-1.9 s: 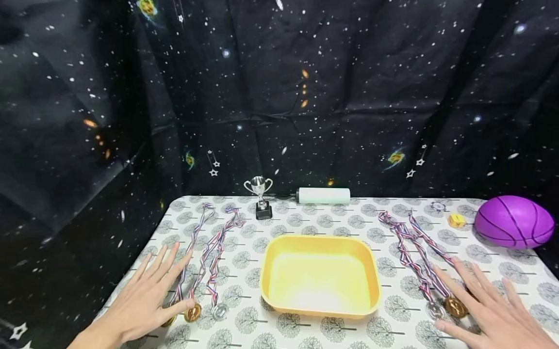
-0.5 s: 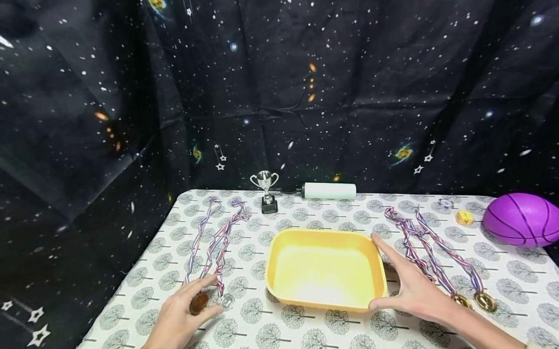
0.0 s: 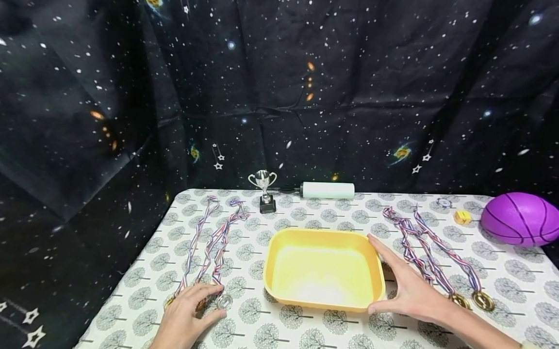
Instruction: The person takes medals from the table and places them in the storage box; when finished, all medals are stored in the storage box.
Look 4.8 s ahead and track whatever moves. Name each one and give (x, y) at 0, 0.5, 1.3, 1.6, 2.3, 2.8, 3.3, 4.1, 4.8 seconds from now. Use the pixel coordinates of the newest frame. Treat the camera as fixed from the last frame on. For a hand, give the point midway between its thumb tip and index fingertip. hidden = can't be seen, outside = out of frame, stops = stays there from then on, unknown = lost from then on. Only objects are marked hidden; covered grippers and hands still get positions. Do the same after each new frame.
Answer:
silver medal with striped ribbon: (224, 302) (224, 301) (219, 266) (219, 227) (233, 155) (256, 156) (289, 195) (341, 244) (362, 290)
left hand: (225, 296) (227, 299) (224, 264) (222, 225) (235, 157) (258, 158) (291, 194) (342, 243) (361, 288)

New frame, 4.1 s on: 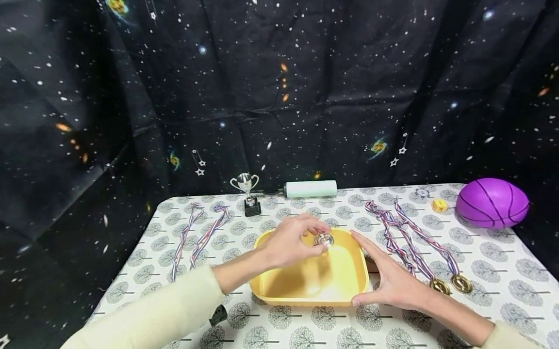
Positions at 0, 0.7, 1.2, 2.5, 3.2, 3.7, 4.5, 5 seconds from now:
silver medal with striped ribbon: (323, 240) (347, 285) stops
left hand: (324, 239) (346, 283) (346, 281) (204, 234) (185, 286) (186, 304) (187, 308) (188, 303)

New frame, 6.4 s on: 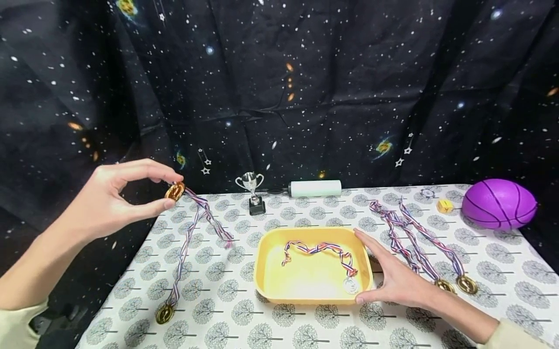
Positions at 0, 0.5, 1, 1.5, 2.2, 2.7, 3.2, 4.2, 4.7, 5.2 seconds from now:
bronze medal with striped ribbon: (175, 192) (164, 146) (211, 151) (255, 174) (310, 211) (322, 222) (337, 261) (335, 260) (332, 268) (339, 279)
left hand: (176, 192) (165, 145) (212, 151) (256, 174) (310, 210) (322, 221) (329, 251) (338, 260) (336, 263) (338, 279)

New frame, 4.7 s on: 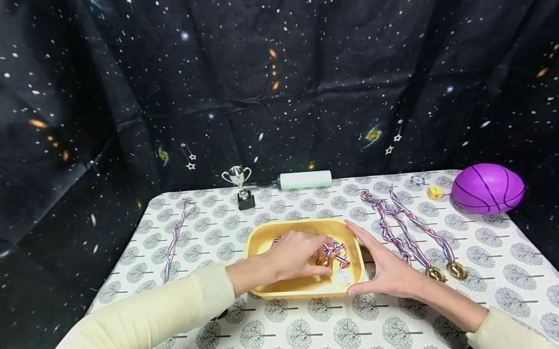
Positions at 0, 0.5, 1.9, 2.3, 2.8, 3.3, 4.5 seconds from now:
bronze medal with striped ribbon: (323, 262) (331, 272) (327, 278) stops
gold medal with striped ribbon: (149, 319) (149, 319) (149, 319) (149, 319) (149, 319) (148, 318) (130, 237)
left hand: (327, 257) (329, 273) (207, 241) (174, 282) (161, 309) (160, 313) (143, 234)

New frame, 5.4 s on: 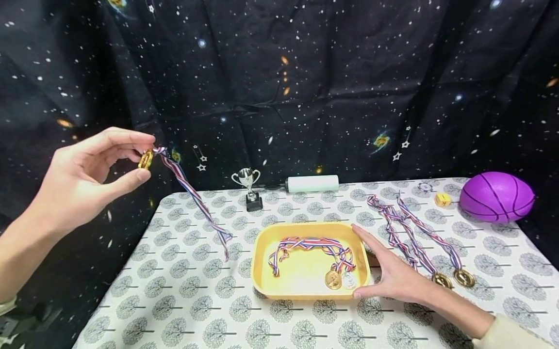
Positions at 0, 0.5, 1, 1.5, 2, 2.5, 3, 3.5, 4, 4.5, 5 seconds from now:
gold medal with striped ribbon: (146, 160) (164, 132) (204, 143) (234, 173) (272, 202) (303, 220) (314, 229) (322, 262) (323, 274) (324, 276) (321, 282)
left hand: (151, 160) (166, 133) (206, 145) (238, 174) (277, 201) (306, 219) (317, 228) (324, 261) (324, 270) (325, 274) (317, 258)

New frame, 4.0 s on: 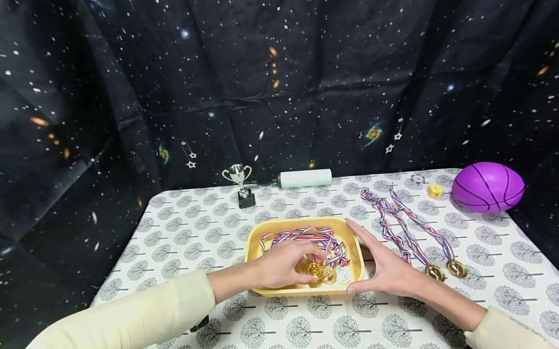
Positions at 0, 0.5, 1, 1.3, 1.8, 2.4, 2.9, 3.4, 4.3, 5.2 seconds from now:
silver medal with striped ribbon: hidden hidden hidden hidden (416, 280) (416, 280) (416, 280) (415, 279) (408, 222) (391, 127)
left hand: (317, 267) (319, 270) (310, 255) (285, 239) (249, 251) (250, 256) (253, 255) unknown

